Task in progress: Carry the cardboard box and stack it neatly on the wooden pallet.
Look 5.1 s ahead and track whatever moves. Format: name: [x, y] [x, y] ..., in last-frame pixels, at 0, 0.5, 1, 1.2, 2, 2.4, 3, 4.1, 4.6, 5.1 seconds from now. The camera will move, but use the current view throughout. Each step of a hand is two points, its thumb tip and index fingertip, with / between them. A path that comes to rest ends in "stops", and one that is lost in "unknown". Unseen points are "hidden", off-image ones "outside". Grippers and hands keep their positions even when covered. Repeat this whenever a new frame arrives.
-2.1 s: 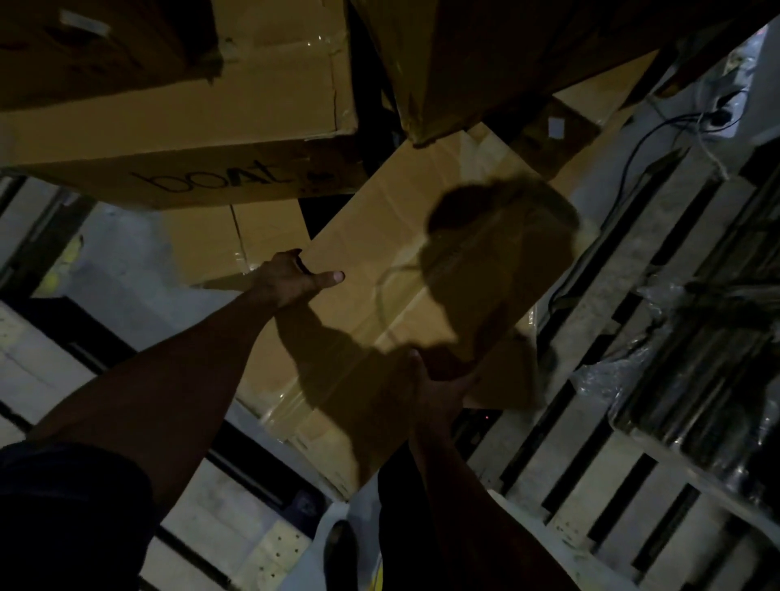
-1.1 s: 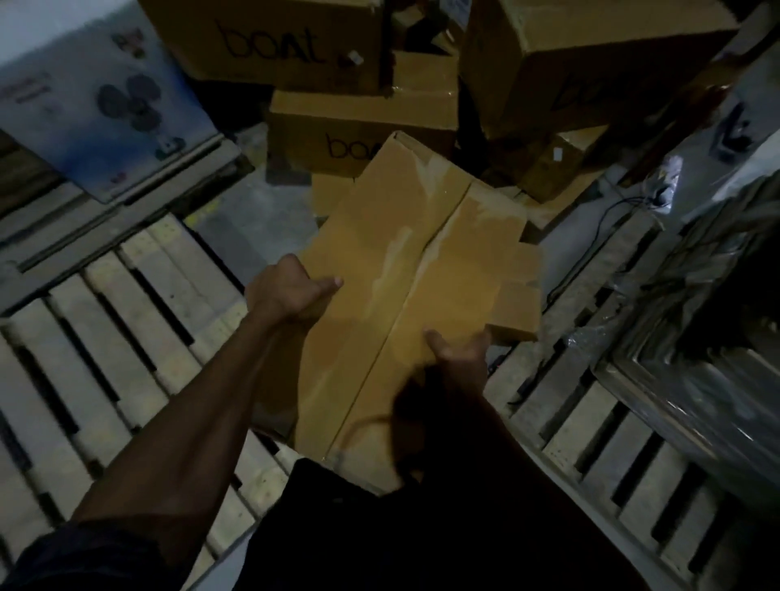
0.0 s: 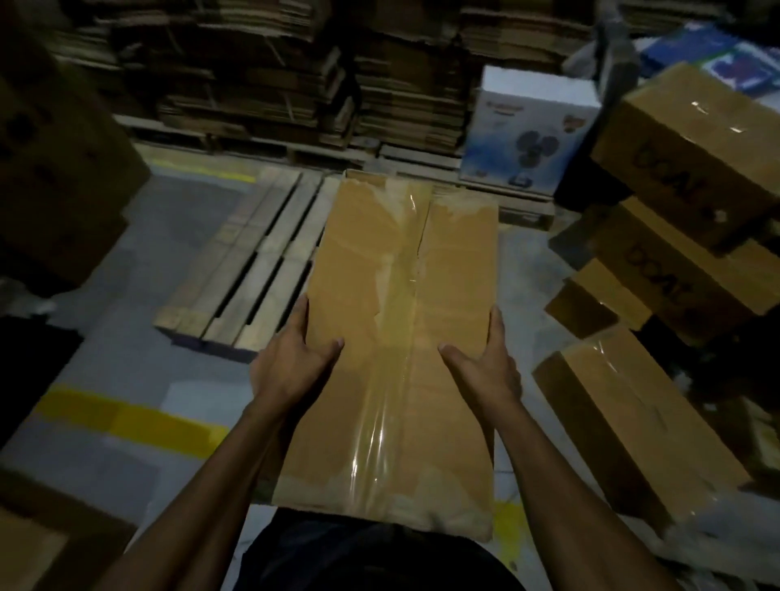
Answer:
cardboard box with wide yellowish tape: [400, 347] [223, 320] [169, 255] [162, 227] [147, 145] [176, 122] [237, 164] [274, 180] [268, 170] [267, 174]
left hand: [341, 335]/[300, 291] [118, 307]/[81, 274] [75, 229]/[43, 207] [77, 198]/[44, 177] [59, 108]/[41, 88] [97, 87]/[81, 66] [199, 143]/[190, 132] [241, 167]/[233, 159] [222, 182]/[221, 191] [214, 190]/[215, 193]
right hand: [442, 341]/[499, 306] [223, 297]/[282, 259] [164, 222]/[216, 194] [158, 191]/[205, 167] [122, 107]/[163, 88] [154, 88]/[189, 68] [240, 145]/[266, 134] [276, 170]/[298, 162] [266, 197]/[282, 203] [266, 197]/[288, 219]

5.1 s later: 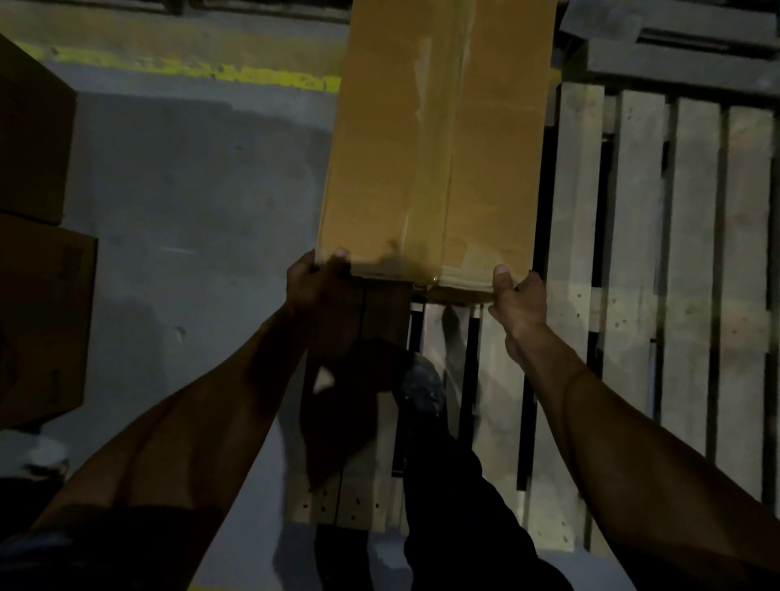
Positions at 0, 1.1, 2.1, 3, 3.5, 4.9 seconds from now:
cardboard box with wide yellowish tape: [439, 140] [422, 123] [427, 129] stops
left hand: [343, 253]/[344, 254] [317, 217]/[322, 231] outside unknown
right hand: [501, 257]/[516, 272] [485, 235]/[507, 241] outside unknown

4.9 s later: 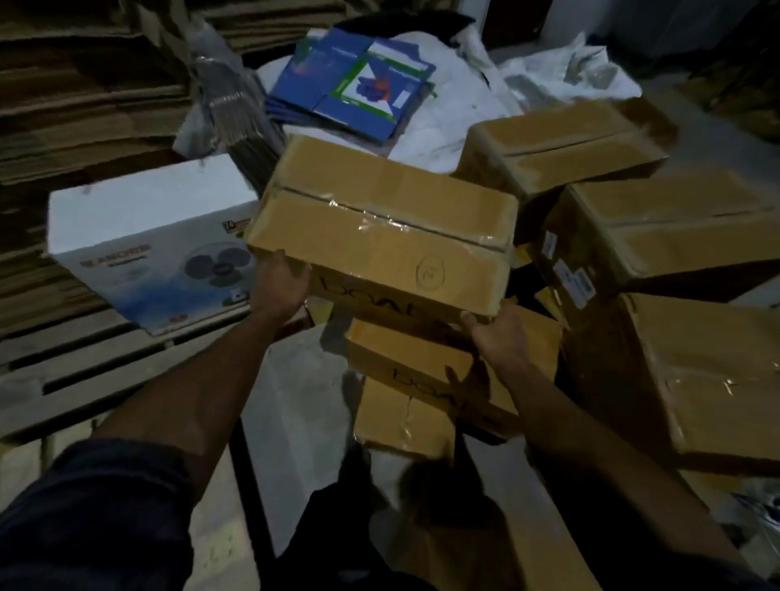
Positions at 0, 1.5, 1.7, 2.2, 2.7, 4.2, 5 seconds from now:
cardboard box with circled number 21: [384, 238] [348, 332] [324, 357] [244, 494] outside outside outside
left hand: [312, 265]/[294, 270] [226, 319]/[190, 337] [183, 440]/[142, 459] outside unknown
right hand: [460, 311]/[490, 303] [455, 336]/[510, 332] [470, 376]/[504, 369] [395, 547]/[433, 510] outside outside outside

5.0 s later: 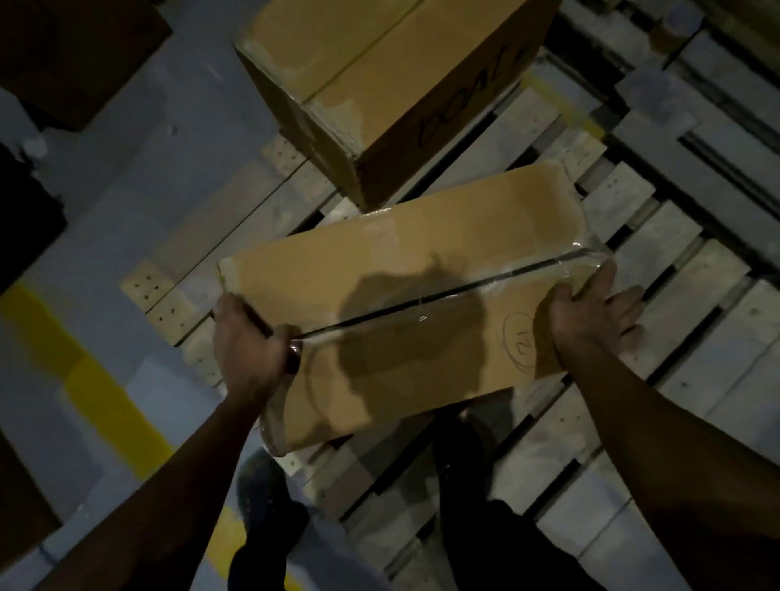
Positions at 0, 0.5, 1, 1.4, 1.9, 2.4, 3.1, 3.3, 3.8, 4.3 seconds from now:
cardboard box with circled number 21: [420, 305] [447, 292] [448, 296] [471, 267] [505, 204] [525, 172] [531, 148] [535, 149] [539, 153] [548, 146]
left hand: [288, 323]/[252, 306] [357, 280]/[331, 234] [356, 274]/[338, 234] [377, 221]/[340, 205] [443, 126]/[405, 105] [432, 136]/[419, 86] [344, 154]/[368, 100] [342, 154]/[367, 104] [354, 184]/[383, 127] [378, 169]/[404, 132]

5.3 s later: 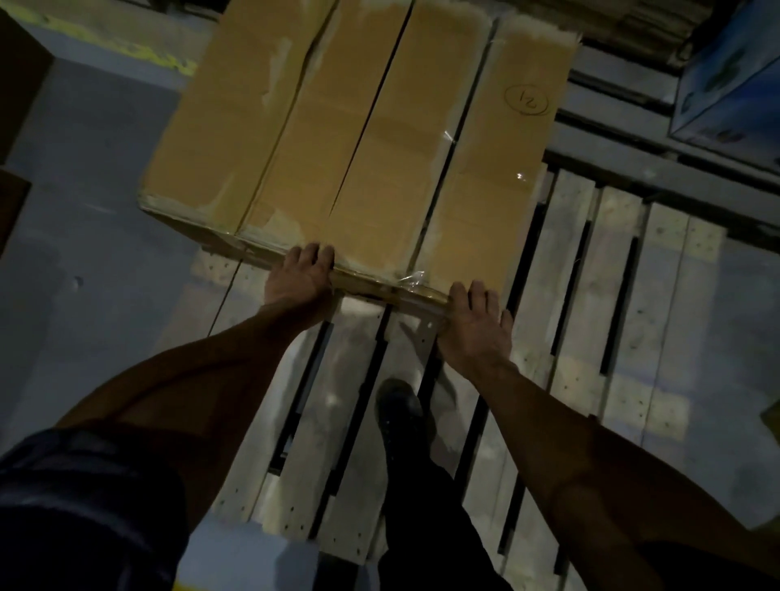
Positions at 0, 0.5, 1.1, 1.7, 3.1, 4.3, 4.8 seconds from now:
cardboard box with circled number 21: [448, 158] [438, 204] stops
left hand: [325, 284]/[327, 247] [316, 556]/[300, 471] outside unknown
right hand: [436, 322]/[459, 282] outside/[599, 544] outside unknown

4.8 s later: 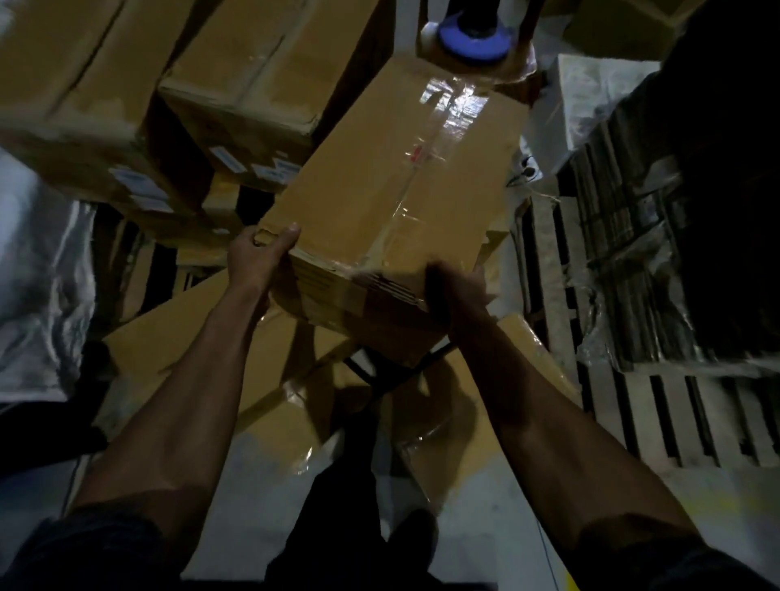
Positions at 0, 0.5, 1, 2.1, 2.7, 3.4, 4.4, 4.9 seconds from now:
cardboard box with clear tape and red mark: [396, 201] [376, 232] [387, 239] [621, 492] outside outside hidden hidden
left hand: [298, 223]/[283, 227] [284, 282]/[261, 288] [351, 206]/[316, 167] [655, 512]/[629, 394] outside outside unknown
right hand: [427, 260]/[458, 259] [397, 305]/[447, 294] [412, 237]/[474, 221] outside outside outside unknown

